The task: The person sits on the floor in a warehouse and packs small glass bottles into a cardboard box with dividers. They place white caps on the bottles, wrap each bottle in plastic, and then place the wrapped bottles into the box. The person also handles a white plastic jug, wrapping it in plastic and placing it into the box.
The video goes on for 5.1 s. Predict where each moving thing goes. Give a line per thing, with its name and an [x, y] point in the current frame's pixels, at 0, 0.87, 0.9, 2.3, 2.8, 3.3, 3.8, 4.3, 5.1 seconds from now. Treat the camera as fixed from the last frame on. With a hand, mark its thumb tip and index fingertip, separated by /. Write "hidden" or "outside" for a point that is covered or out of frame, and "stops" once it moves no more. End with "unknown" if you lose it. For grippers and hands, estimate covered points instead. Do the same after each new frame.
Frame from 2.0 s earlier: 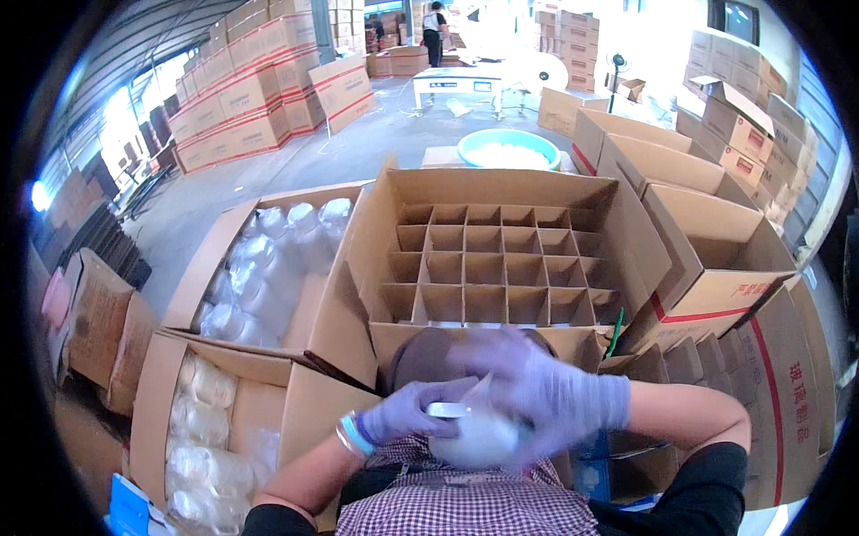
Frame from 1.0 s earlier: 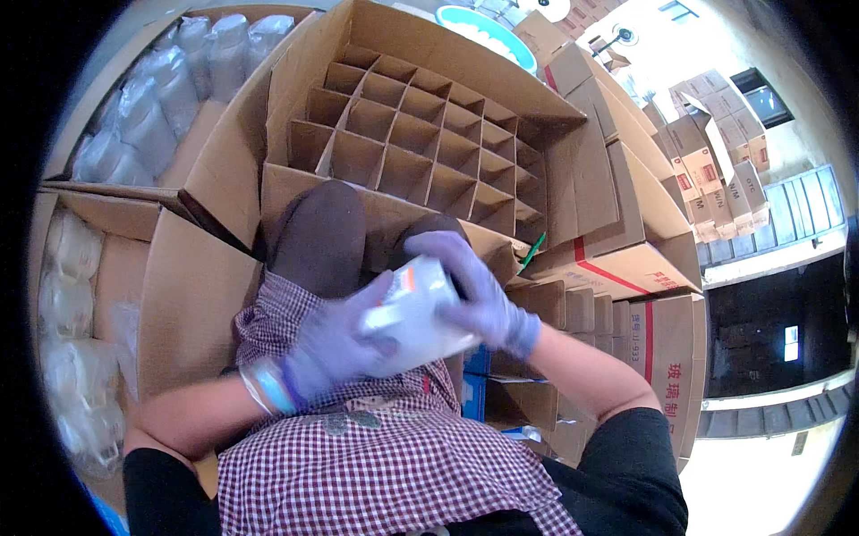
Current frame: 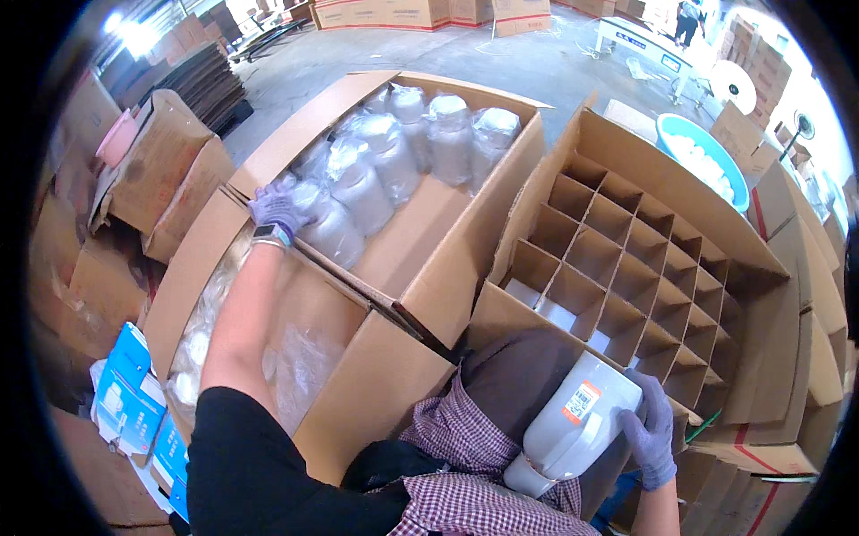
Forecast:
white plastic jug: [577, 422] [654, 505] [654, 505] [663, 475] outside outside outside outside hidden
clear plastic bag: [315, 214] [785, 283] [741, 232] [697, 448] outside outside outside outside hidden
green utility knife: [703, 427] [703, 427] [703, 427] [703, 427] [703, 427] [703, 427] [703, 427] [703, 427] [707, 410]
left hand: [306, 214]/[280, 186] [813, 343]/[771, 131] [767, 402]/[767, 177] [648, 466]/[652, 442] outside [581, 531]/[600, 526] [567, 403]/[580, 392] [570, 414]/[584, 406] [499, 303]/[512, 289]
right hand: [620, 416]/[629, 377] [683, 279]/[698, 260] [687, 280]/[700, 267] [583, 514]/[659, 508] outside outside outside outside [695, 413]/[705, 413]

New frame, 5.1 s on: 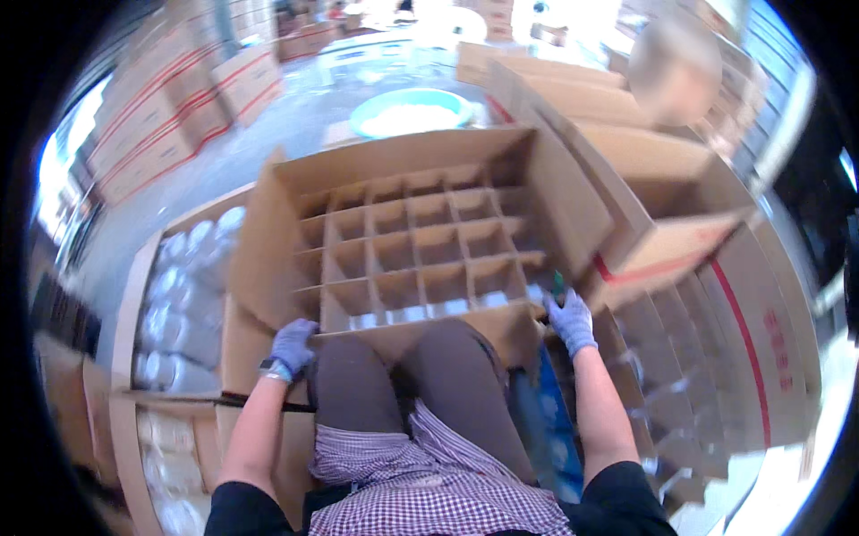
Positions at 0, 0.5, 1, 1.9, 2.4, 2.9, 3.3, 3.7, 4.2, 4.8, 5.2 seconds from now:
empty cardboard box with dividers: [419, 248] [391, 236] [399, 248] [388, 181] [130, 155] [93, 357] [99, 371] [121, 394] [91, 343] [92, 424] [124, 363]
green utility knife: [558, 287] [263, 323] [222, 387] [222, 387] hidden hidden hidden hidden hidden hidden hidden
left hand: [316, 347]/[319, 330] [335, 337]/[329, 329] [334, 332]/[333, 322] [215, 308]/[213, 283] [208, 473]/[159, 484] [137, 369]/[99, 337] [170, 396]/[150, 393] [276, 522]/[264, 497] [124, 454]/[114, 455] unknown
right hand: [551, 298]/[566, 290] [284, 331]/[288, 317] [301, 345]/[298, 324] [551, 278]/[554, 260] unknown

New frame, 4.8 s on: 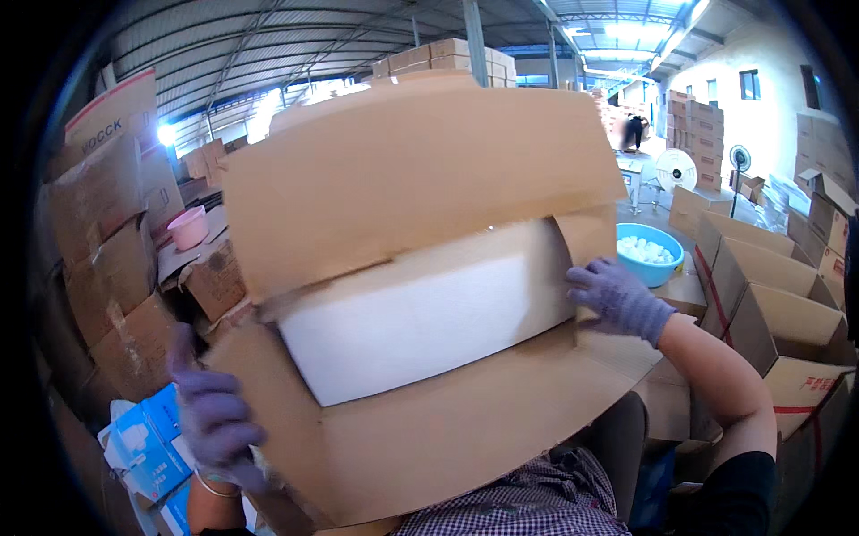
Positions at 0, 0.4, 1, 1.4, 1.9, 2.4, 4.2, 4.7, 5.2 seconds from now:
empty cardboard box with dividers: [423, 281] [418, 283] [430, 274] [422, 287] [436, 265] [390, 269] [592, 270] [611, 313] [529, 343]
white foam sheet: [423, 312] [423, 312] [440, 248] [461, 355] [461, 355] [384, 259] hidden hidden hidden
left hand: [289, 466]/[258, 428] [443, 416]/[439, 386] [450, 339]/[450, 302] [408, 350]/[400, 337] [279, 410]/[276, 414] [221, 423]/[174, 380] [529, 463]/[551, 452] [481, 425]/[495, 420] [361, 365]/[331, 335]
right hand: [588, 322]/[582, 296] [513, 297]/[490, 254] [559, 130]/[525, 77] [513, 331]/[501, 312] [647, 245]/[655, 233] [360, 149]/[377, 105] unknown

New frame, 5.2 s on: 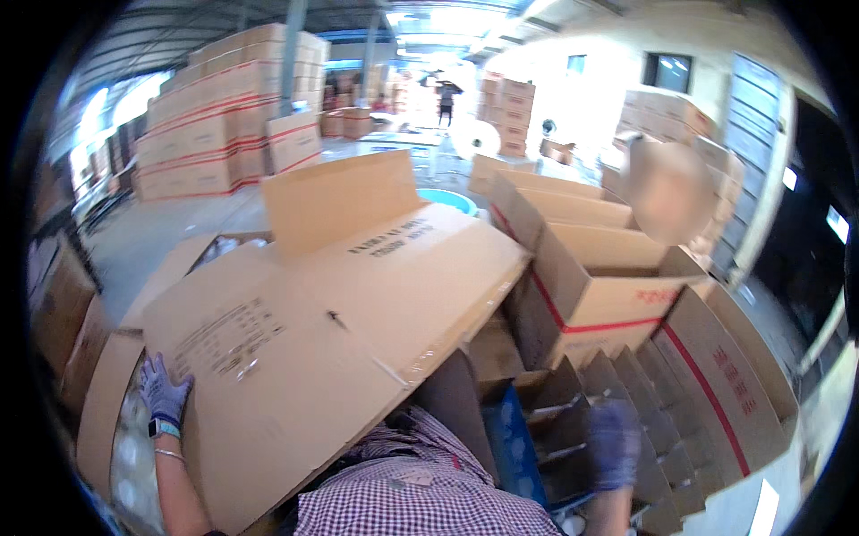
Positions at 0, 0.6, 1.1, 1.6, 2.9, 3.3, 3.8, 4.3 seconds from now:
empty cardboard box with dividers: [329, 322] [272, 324] [159, 249] [129, 262] [156, 229] stops
blue basin of white caps: [447, 201] [447, 201] [447, 201] [447, 201] [447, 201] [434, 229] [432, 279] [431, 264]
cardboard box of glass bottles: [418, 241] [418, 241] [418, 241] [418, 241] [431, 260] [428, 284] [426, 307] [427, 322]
left hand: [181, 382]/[148, 357] [163, 407]/[170, 400] [98, 332]/[103, 322] [150, 254]/[144, 251] [338, 250]/[333, 262] [321, 294]/[318, 299] [311, 349]/[300, 354] [315, 296]/[306, 306]
right hand: [601, 428]/[598, 421] [401, 337]/[381, 336] [298, 198]/[288, 196] [472, 314]/[474, 310] [509, 258]/[520, 270] [529, 284]/[531, 293] [543, 348]/[551, 359] [481, 317]/[474, 316]

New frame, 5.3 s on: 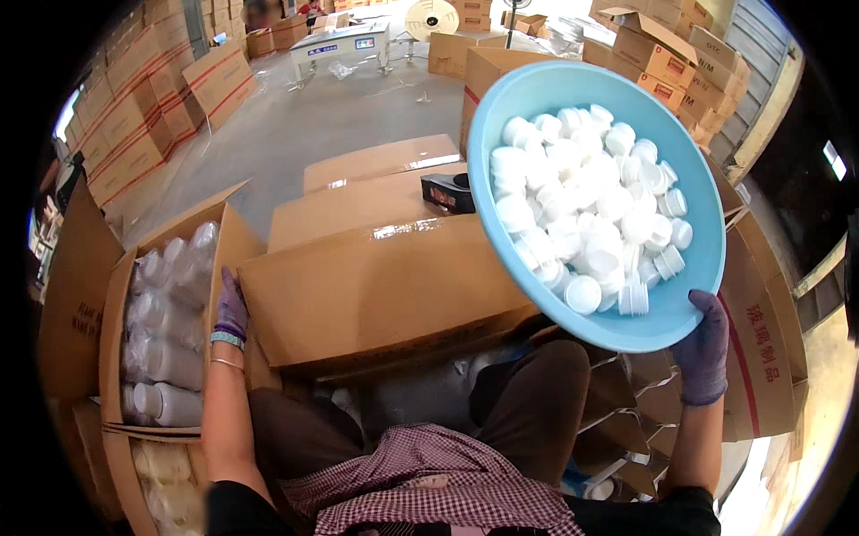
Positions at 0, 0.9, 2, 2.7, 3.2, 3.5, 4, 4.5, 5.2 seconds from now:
blue basin of white caps: [597, 208] [517, 222] [340, 273] [340, 273] [340, 277] [292, 245] [221, 261] [201, 281] [201, 284]
cardboard box of glass bottles: [389, 275] [417, 310] [458, 284] [445, 226] [445, 226] [445, 226] [445, 226] [421, 262] [417, 260]
tape dispenser with yellow roll: [450, 193] [450, 193] [450, 193] [450, 193] [434, 205] [417, 267] [433, 264] stops
left hand: [228, 267]/[249, 267] [371, 446]/[381, 412] [412, 396]/[407, 355] [406, 405]/[403, 380] [318, 355]/[329, 337] [273, 350]/[281, 324] [203, 386]/[216, 355] [194, 403]/[201, 375] [197, 407]/[203, 377]
right hand: [699, 295]/[681, 269] [618, 279]/[597, 258] [536, 296]/[544, 296] [451, 300]/[451, 295] [426, 218]/[440, 208] [407, 291]/[412, 268] [498, 253]/[491, 223] [461, 294]/[463, 245] [510, 246]/[497, 235]

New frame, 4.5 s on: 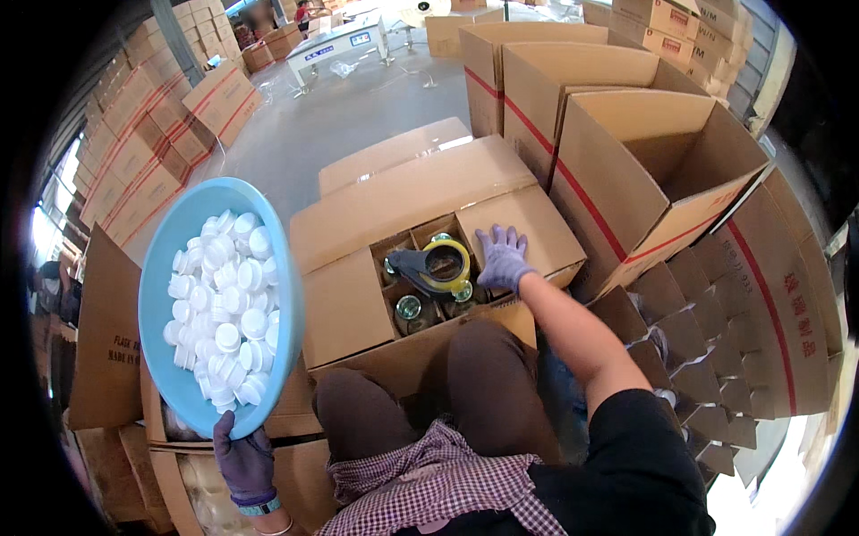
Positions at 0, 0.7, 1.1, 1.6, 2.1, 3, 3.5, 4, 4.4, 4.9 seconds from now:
blue basin of white caps: [220, 308] [221, 311] [211, 317] [209, 315] [219, 293] [362, 214] [338, 239] [303, 276] [382, 277] outside
cardboard box of glass bottles: [429, 261] [424, 260] [439, 233] [439, 224] [422, 228] [464, 219] stops
tape dispenser with yellow roll: [432, 268] [432, 268] [432, 268] [432, 268] [432, 268] [432, 268] [432, 268] [432, 268] [441, 274] [449, 279]
pile of white plastic caps: hidden hidden hidden hidden hidden [396, 208] [420, 201] [416, 213] stops
left hand: [227, 420]/[232, 393] [230, 422]/[234, 394] [232, 424]/[232, 399] [231, 426]/[229, 398] [237, 406]/[240, 378] [312, 156]/[310, 165] [284, 172]/[282, 181] [211, 309]/[215, 281] [243, 345]/[241, 303] [426, 276]/[439, 261]
right hand: [483, 284]/[481, 234] [524, 231]/[509, 222] [538, 197]/[547, 174] [370, 309]/[390, 283] [325, 274]/[316, 264] [430, 255]/[430, 239] [410, 260]/[408, 240] [401, 262]/[396, 259] [486, 350]/[474, 356] outside

